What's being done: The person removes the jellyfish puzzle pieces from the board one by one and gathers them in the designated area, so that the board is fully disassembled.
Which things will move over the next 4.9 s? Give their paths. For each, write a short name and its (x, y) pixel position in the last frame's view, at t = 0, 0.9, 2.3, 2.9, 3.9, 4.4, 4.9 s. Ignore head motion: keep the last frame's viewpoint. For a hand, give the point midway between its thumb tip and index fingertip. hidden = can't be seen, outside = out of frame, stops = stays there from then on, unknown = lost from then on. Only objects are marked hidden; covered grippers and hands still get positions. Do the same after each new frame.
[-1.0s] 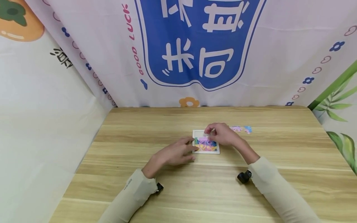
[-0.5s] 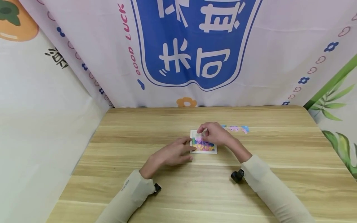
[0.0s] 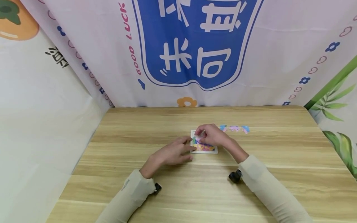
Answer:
green and purple puzzle piece: (196, 141) (196, 140) (206, 138) (215, 135) (224, 135) stops
right hand: (193, 139) (192, 138) (201, 134) (211, 133) (219, 133) stops

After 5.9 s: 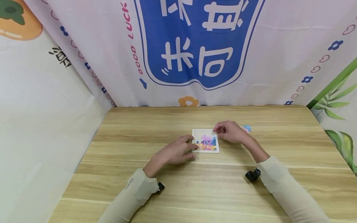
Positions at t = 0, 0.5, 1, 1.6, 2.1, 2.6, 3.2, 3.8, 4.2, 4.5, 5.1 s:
pink and purple puzzle piece: (206, 139) (206, 139) (205, 139) (205, 139) (205, 139) (205, 138) (210, 137) (220, 136) (226, 136) (229, 135) (234, 135)
right hand: (211, 134) (205, 136) (201, 138) (200, 139) (200, 139) (200, 137) (206, 133) (215, 132) (220, 132) (224, 132) (229, 131)

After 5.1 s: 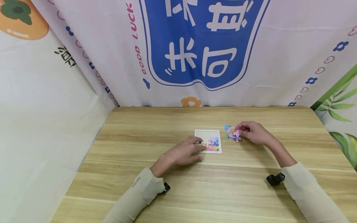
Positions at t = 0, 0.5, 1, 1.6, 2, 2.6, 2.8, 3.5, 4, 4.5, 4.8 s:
right hand: (232, 132) (235, 132) (235, 134) (234, 135) (232, 134) (223, 134) (221, 135) (212, 137) (210, 140) (210, 139) (210, 136)

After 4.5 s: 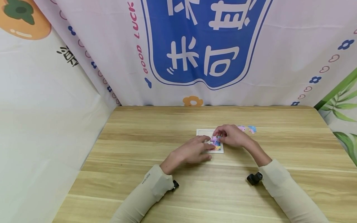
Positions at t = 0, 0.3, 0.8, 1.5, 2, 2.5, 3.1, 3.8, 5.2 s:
pink and blue puzzle piece: (216, 140) (216, 139) (220, 138) (231, 138) (238, 137) (245, 137) (252, 137) stops
right hand: (212, 138) (212, 136) (215, 134) (225, 134) (232, 134) (240, 132) (245, 133) (247, 134) (244, 133)

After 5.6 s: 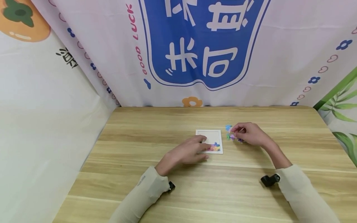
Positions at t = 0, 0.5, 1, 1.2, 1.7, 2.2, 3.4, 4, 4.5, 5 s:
yellow corner puzzle piece: hidden (201, 147) (201, 147) (201, 147) (201, 147) (201, 147) (202, 146) (209, 146) (217, 145) (224, 145)
left hand: (204, 151) (198, 155) (194, 157) stops
right hand: (228, 134) (215, 137) (207, 141) (204, 142) (199, 144) (198, 146) (198, 142) (206, 141) (212, 141) (219, 141)

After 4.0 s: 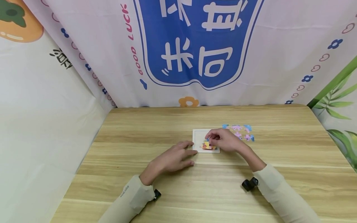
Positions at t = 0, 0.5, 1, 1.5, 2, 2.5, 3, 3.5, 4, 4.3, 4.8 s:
yellow corner puzzle piece: (206, 145) (214, 144) (221, 144) (226, 146) (228, 146) (228, 146) (228, 146) (226, 147) hidden hidden hidden
right hand: (203, 141) (209, 141) (216, 140) (221, 141) (223, 142) (223, 145) (223, 144) (216, 143) (207, 143) (204, 144) (202, 145)

